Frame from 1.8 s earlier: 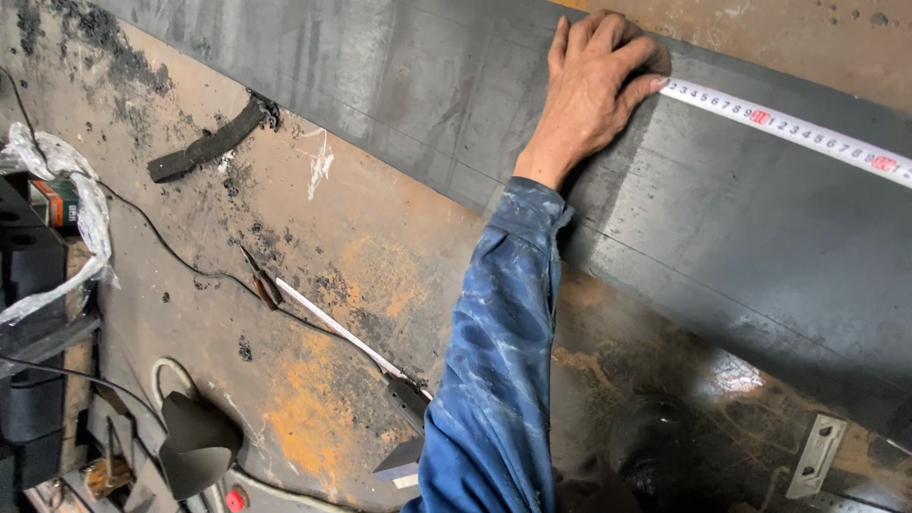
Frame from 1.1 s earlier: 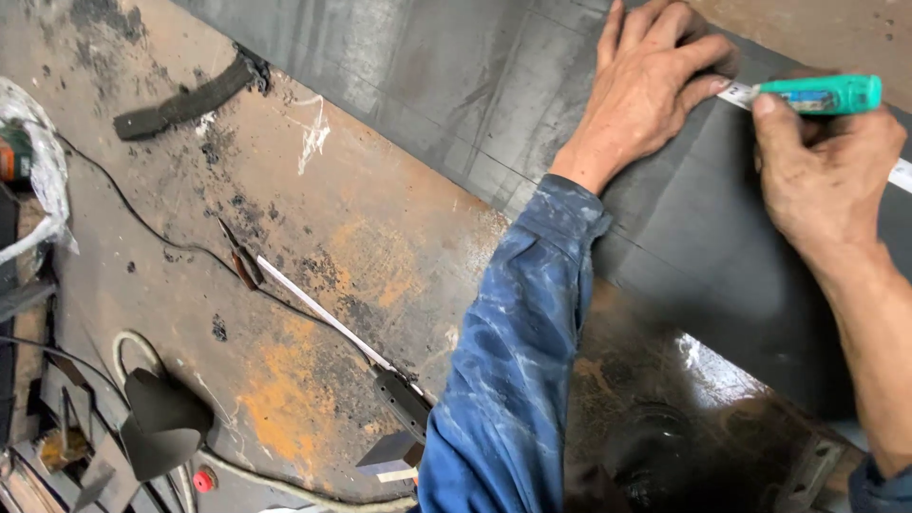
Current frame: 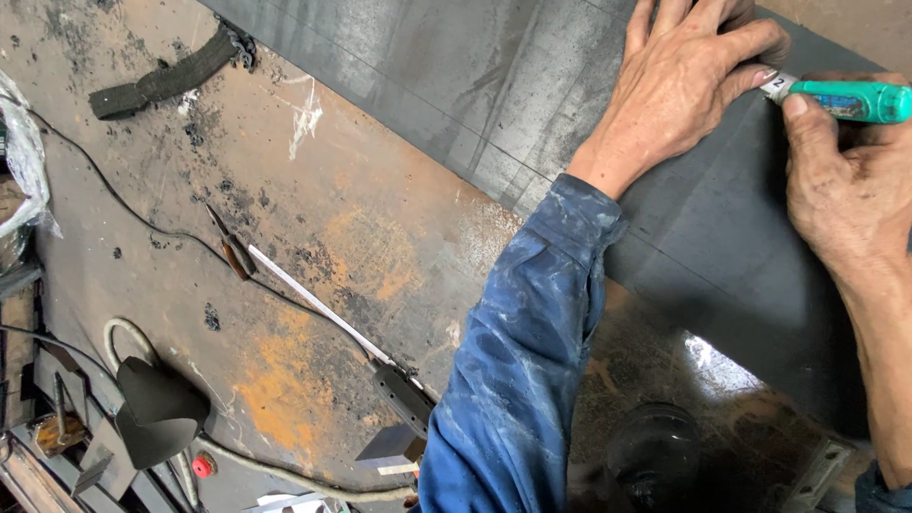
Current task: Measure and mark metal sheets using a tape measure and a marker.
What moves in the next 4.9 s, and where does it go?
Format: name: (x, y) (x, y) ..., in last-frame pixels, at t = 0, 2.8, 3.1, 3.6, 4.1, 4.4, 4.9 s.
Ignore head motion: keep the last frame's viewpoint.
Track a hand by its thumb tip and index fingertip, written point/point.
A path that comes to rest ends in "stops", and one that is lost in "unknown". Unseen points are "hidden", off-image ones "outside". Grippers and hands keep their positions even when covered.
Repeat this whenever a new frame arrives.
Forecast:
white measuring tape: (777, 86) outside outside outside outside outside outside
green marker pen: (844, 101) hidden outside outside hidden hidden outside
left hand: (771, 77)/(776, 40) (729, 1)/outside outside outside outside outside outside

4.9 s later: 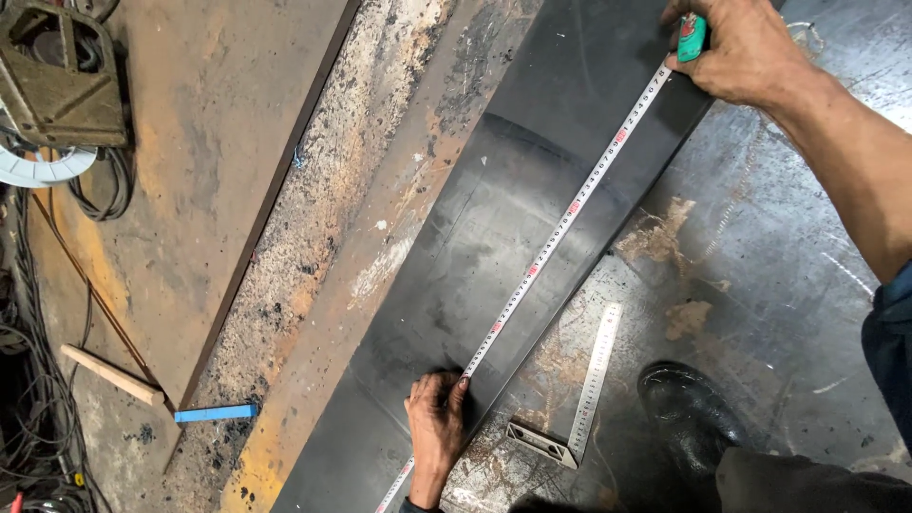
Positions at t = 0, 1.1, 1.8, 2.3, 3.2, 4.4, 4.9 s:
white measuring tape: (539, 262) (540, 266) (544, 271) (545, 276) (476, 414) (453, 432) (452, 442)
green marker pen: (690, 38) (683, 57) (687, 63) (684, 74) hidden hidden hidden
left hand: (466, 383)/(456, 382) (465, 388)/(455, 387) (466, 392)/(455, 391) (465, 400)/(456, 398) (431, 474)/(420, 464) (424, 474)/(417, 473) (427, 477)/(420, 472)
right hand: (670, 64)/(673, 25) (694, 77)/(669, 43) (695, 78)/(665, 47) (693, 87)/(659, 60) unknown

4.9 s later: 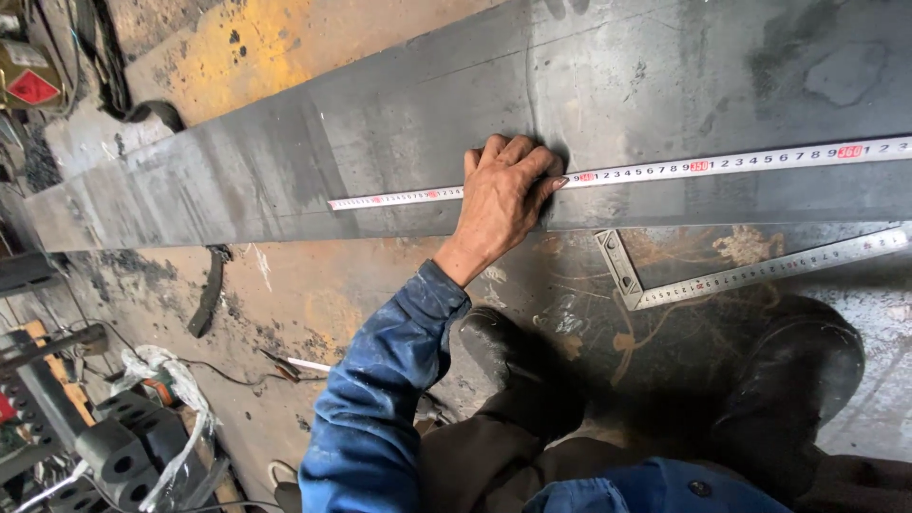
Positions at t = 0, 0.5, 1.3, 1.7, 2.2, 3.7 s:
white measuring tape: (634, 172) (610, 176) (597, 184) (599, 186) (601, 183) (838, 92)
green marker pen: hidden hidden (799, 199) (799, 203) (797, 203) outside
left hand: (561, 181)/(555, 170) (574, 180)/(570, 169) (578, 186)/(576, 175) (582, 187)/(580, 175) (583, 187)/(582, 173) (624, 139)/(617, 125)

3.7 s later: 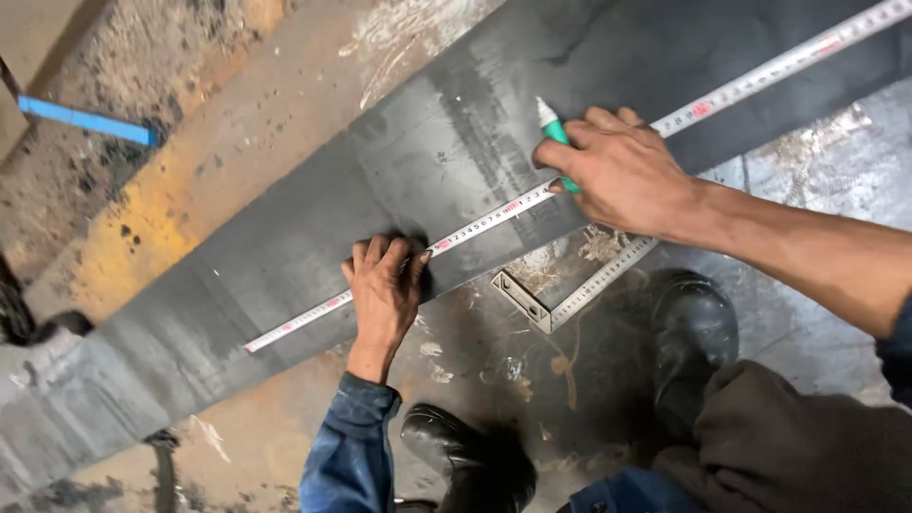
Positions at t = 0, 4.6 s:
white measuring tape: (527, 201) (387, 315)
green marker pen: (556, 143) (513, 255)
left hand: (429, 257)/(420, 250) (353, 327)/(342, 322)
right hand: (579, 188)/(553, 164) (482, 269)/(461, 241)

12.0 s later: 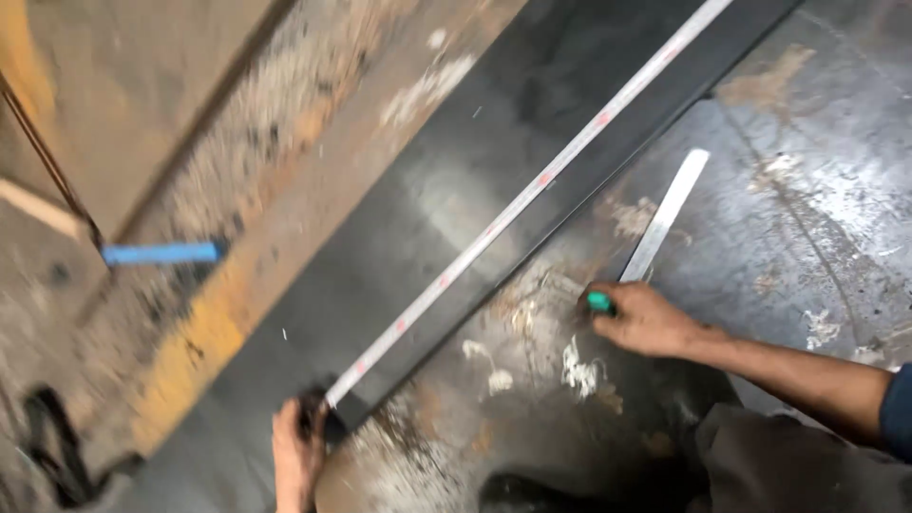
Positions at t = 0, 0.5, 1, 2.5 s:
white measuring tape: (527, 197) (539, 199) (547, 200) (557, 225)
green marker pen: (600, 302) (820, 120) (805, 135) (730, 199)
right hand: (595, 330)/(594, 324) (803, 124)/(814, 77) (792, 138)/(811, 90) (720, 214)/(741, 147)

